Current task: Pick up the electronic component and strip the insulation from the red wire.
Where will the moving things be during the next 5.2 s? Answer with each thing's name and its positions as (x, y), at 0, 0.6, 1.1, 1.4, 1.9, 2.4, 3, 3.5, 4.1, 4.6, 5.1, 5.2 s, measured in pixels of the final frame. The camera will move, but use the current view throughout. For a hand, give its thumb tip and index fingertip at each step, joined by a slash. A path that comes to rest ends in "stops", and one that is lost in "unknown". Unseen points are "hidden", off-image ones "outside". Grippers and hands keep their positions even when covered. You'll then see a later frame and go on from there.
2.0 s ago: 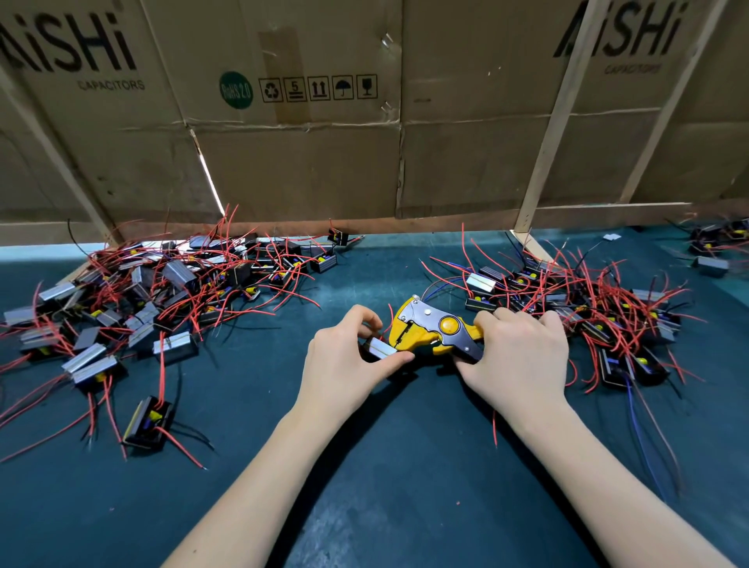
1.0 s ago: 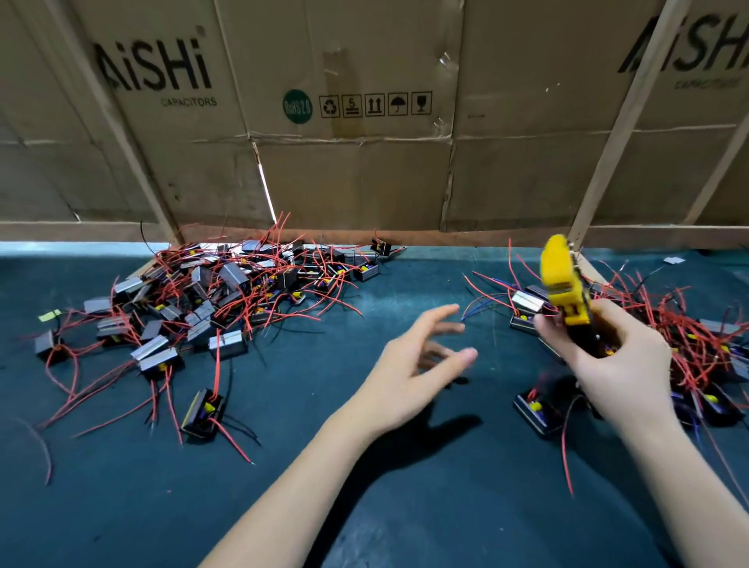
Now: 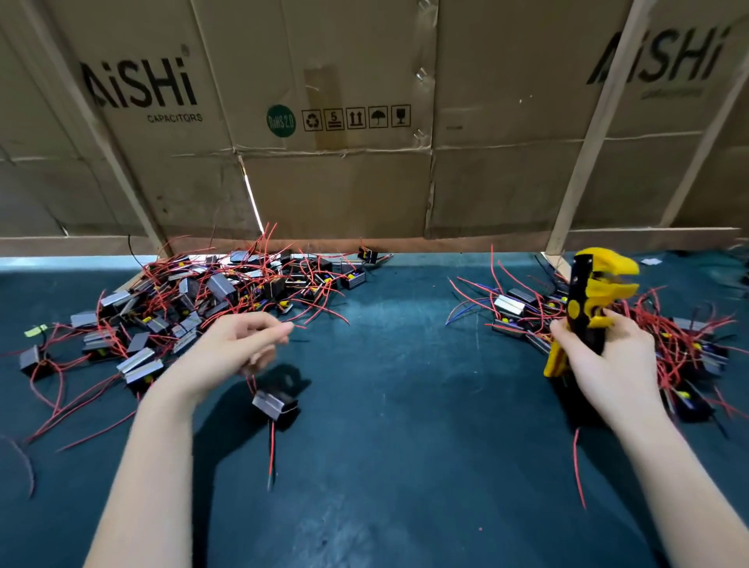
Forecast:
yellow and black wire stripper: (588, 314) (525, 325) (506, 337) (508, 336) (545, 306) (480, 331) (476, 339) (491, 333) (488, 339) (477, 346) (494, 325) (512, 318)
black component with red wires: (275, 406) (381, 352) (391, 357) (395, 361) (398, 383) (405, 398) (407, 407) (401, 403) (396, 402) (398, 403) (396, 400) (428, 394)
left hand: (295, 329)/(285, 349) (372, 365)/(378, 337) (381, 344)/(376, 350) (390, 340)/(394, 328) (405, 350)/(410, 354) (421, 356)/(422, 368) (421, 363)/(422, 378) (421, 366)/(423, 375) (422, 370)/(415, 388) (425, 371)/(416, 389) (415, 362)/(410, 372) (420, 361)/(429, 345)
right hand: (554, 323)/(558, 335) (500, 334)/(488, 355) (465, 363)/(471, 377) (474, 353)/(482, 374) (510, 332)/(534, 333) (497, 369)/(528, 344) (495, 370)/(517, 363) (506, 369)/(535, 351) (509, 378)/(533, 353) (500, 381)/(522, 368) (502, 354)/(532, 332) (514, 341)/(541, 319)

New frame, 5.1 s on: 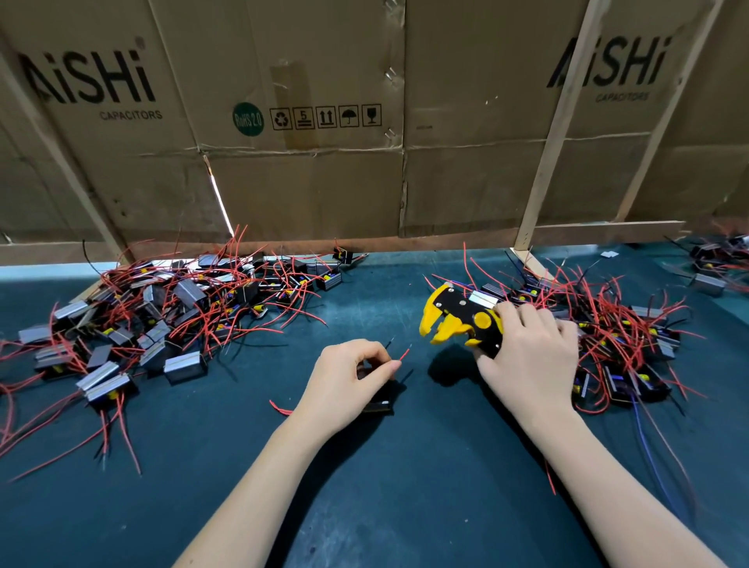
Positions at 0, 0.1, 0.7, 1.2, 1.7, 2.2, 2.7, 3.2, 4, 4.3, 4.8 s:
yellow and black wire stripper: (470, 321) (487, 313) (523, 313) (526, 307) (488, 315) (473, 326) (483, 321) (476, 330) (458, 345) (455, 339) (489, 318)
black component with red wires: (379, 401) (411, 393) hidden hidden hidden hidden hidden hidden hidden hidden hidden
black component with red wires: (184, 368) (184, 368) (230, 358) (264, 351) (398, 393) (373, 377) (371, 384) (380, 383) (377, 376) (372, 370) (360, 383)
left hand: (396, 361)/(391, 371) (401, 359)/(409, 343) (214, 364)/(186, 352) (296, 371)/(275, 356) (380, 386)/(398, 379) (408, 379)/(408, 380) (395, 361)/(397, 369) (407, 362)/(402, 374) (404, 369)/(402, 380) (404, 366)/(401, 378) (396, 385)/(387, 394)
right hand: (480, 348)/(506, 326) (490, 335)/(514, 313) (493, 304)/(477, 340) (499, 306)/(492, 338) (461, 334)/(464, 352) (452, 353)/(480, 349) (492, 351)/(528, 335) (490, 368)/(524, 342) (469, 366)/(499, 362) (459, 358)/(492, 356) (485, 337)/(522, 343)

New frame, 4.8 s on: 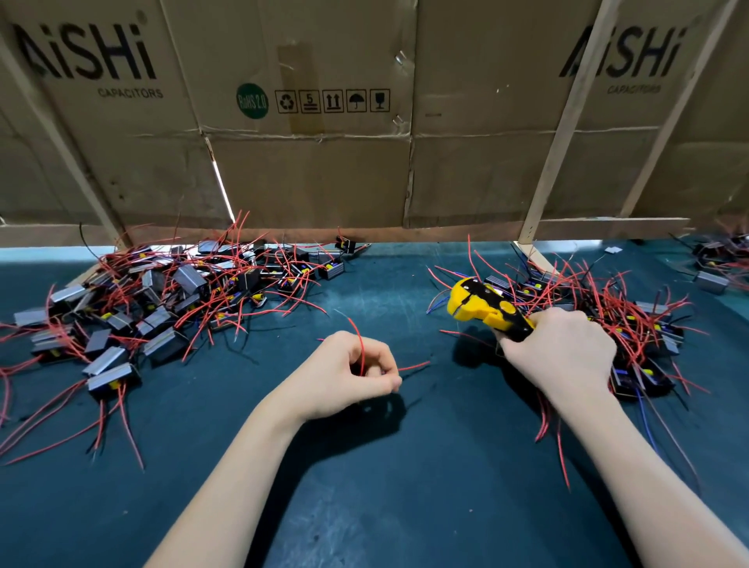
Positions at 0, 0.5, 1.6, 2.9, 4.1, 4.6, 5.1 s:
yellow and black wire stripper: (494, 310) (495, 316) (464, 331) (557, 299) (502, 318) (502, 318) (489, 338)
black component with red wires: (365, 372) (385, 384) (376, 412) hidden hidden hidden hidden
black component with red wires: hidden hidden hidden hidden (243, 321) (360, 308) (385, 372)
left hand: (401, 375)/(391, 384) (404, 356)/(407, 343) (427, 363)/(426, 390) (239, 321)/(222, 307) (242, 329)/(240, 309) (361, 326)/(359, 282) (391, 350)/(397, 339)
right hand: (490, 329)/(527, 336) (504, 343)/(536, 331) (487, 359)/(508, 350) (534, 286)/(510, 332) (483, 324)/(477, 362) (471, 335)/(475, 366) (462, 374)/(461, 381)

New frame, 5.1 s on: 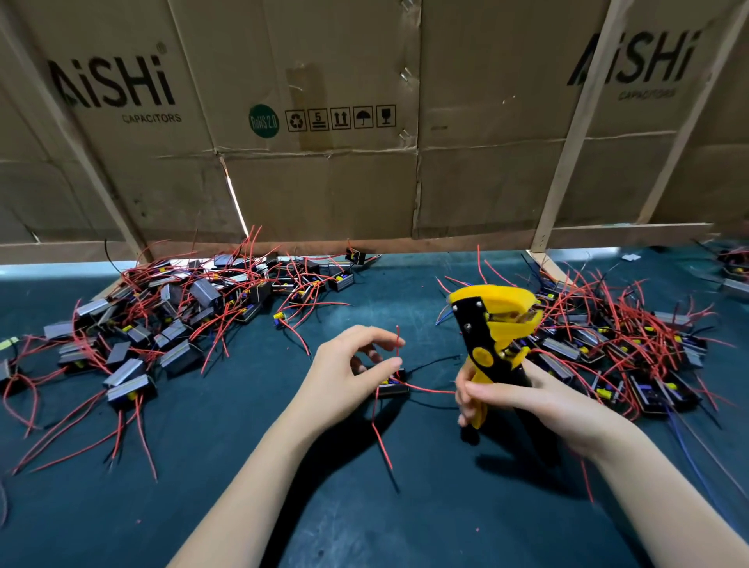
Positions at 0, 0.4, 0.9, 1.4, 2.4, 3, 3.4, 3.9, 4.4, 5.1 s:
yellow and black wire stripper: (494, 351) (550, 313) (508, 326) (489, 333) (504, 325) (485, 331) (478, 337) (492, 326) (544, 300) (502, 331)
black component with red wires: (391, 384) (393, 385) (387, 392) (397, 400) (401, 399) (388, 405) (386, 408) (385, 403) (445, 365) (444, 337)
small black and yellow component with red wires: (280, 320) (280, 320) (280, 320) (280, 320) (280, 320) (280, 320) (280, 320) (280, 320) (280, 320) (294, 344)
left hand: (398, 362)/(403, 351) (397, 375)/(399, 348) (412, 370)/(416, 372) (415, 371)/(417, 373) (407, 373)/(412, 373) (420, 372)/(413, 390) (420, 376)/(412, 391) (407, 355)/(391, 367) (411, 365)/(422, 328) (319, 350)/(319, 348)
right hand: (467, 388)/(467, 395) (507, 328)/(513, 345) (520, 355)/(556, 337) (503, 368)/(538, 345) (507, 348)/(541, 343) (497, 363)/(528, 344) (493, 368)/(521, 359) (498, 344)/(529, 345) (510, 312)/(526, 334) (495, 315)/(469, 359)

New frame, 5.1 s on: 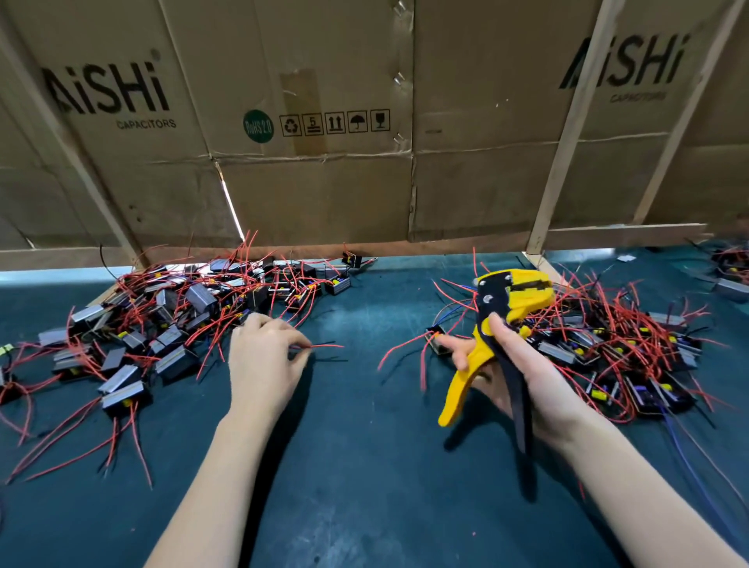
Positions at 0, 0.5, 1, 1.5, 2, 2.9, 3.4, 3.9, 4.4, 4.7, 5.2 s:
yellow and black wire stripper: (496, 334) (484, 332) (465, 339) (467, 339) (488, 327) (479, 334) (476, 338) (495, 322) (479, 331) stops
black component with red wires: (439, 341) (452, 330) stops
small black and yellow component with red wires: (290, 349) (360, 398) (359, 397) (359, 397) (364, 377) (379, 370) (384, 377) (378, 374) (388, 381) (386, 378) (415, 395)
left hand: (315, 354)/(315, 352) (382, 358)/(389, 360) (370, 351)/(378, 353) (382, 356)/(387, 354) (397, 376)/(397, 384) (409, 355)/(414, 367) (414, 360)/(416, 373) (399, 357)/(415, 351) (407, 363)/(411, 358) (402, 360)/(403, 357) (412, 363)/(412, 364)
right hand: (489, 318)/(464, 363) (460, 352)/(493, 366) (455, 357)/(489, 362) (465, 357)/(490, 349) (490, 354)/(520, 346) (487, 365)/(518, 356) (481, 369)/(512, 374) (493, 347)/(528, 351) (484, 362)/(520, 353) (487, 363)/(521, 354) (482, 368)/(514, 364)

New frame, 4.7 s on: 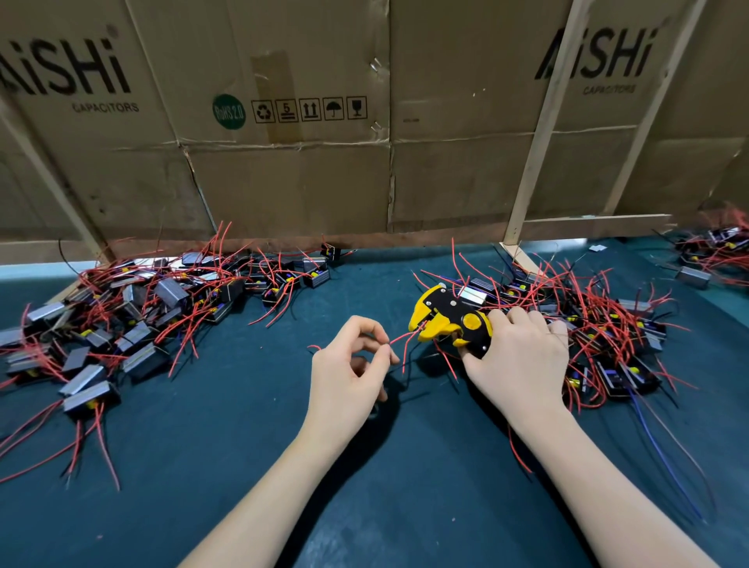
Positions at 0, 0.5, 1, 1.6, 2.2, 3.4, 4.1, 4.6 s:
yellow and black wire stripper: (459, 322) (454, 324) (464, 317) (515, 305) (447, 342) (486, 316) (467, 324) (460, 325)
small black and yellow component with red wires: (365, 370) (394, 386) (365, 377) (427, 358) (427, 358) (427, 358) hidden hidden
left hand: (381, 351)/(382, 348) (392, 354)/(391, 355) (398, 348)/(382, 343) (355, 339)/(350, 295) (192, 353)/(179, 340) (221, 333)/(219, 324) (185, 330)/(193, 322) (237, 304)/(228, 273)
right hand: (466, 352)/(499, 342) (461, 357)/(492, 352) (465, 343)/(498, 340) (481, 303)/(480, 339) (422, 360)/(400, 371) (463, 324)/(442, 340) (435, 339)/(428, 347) (442, 351)/(426, 357)

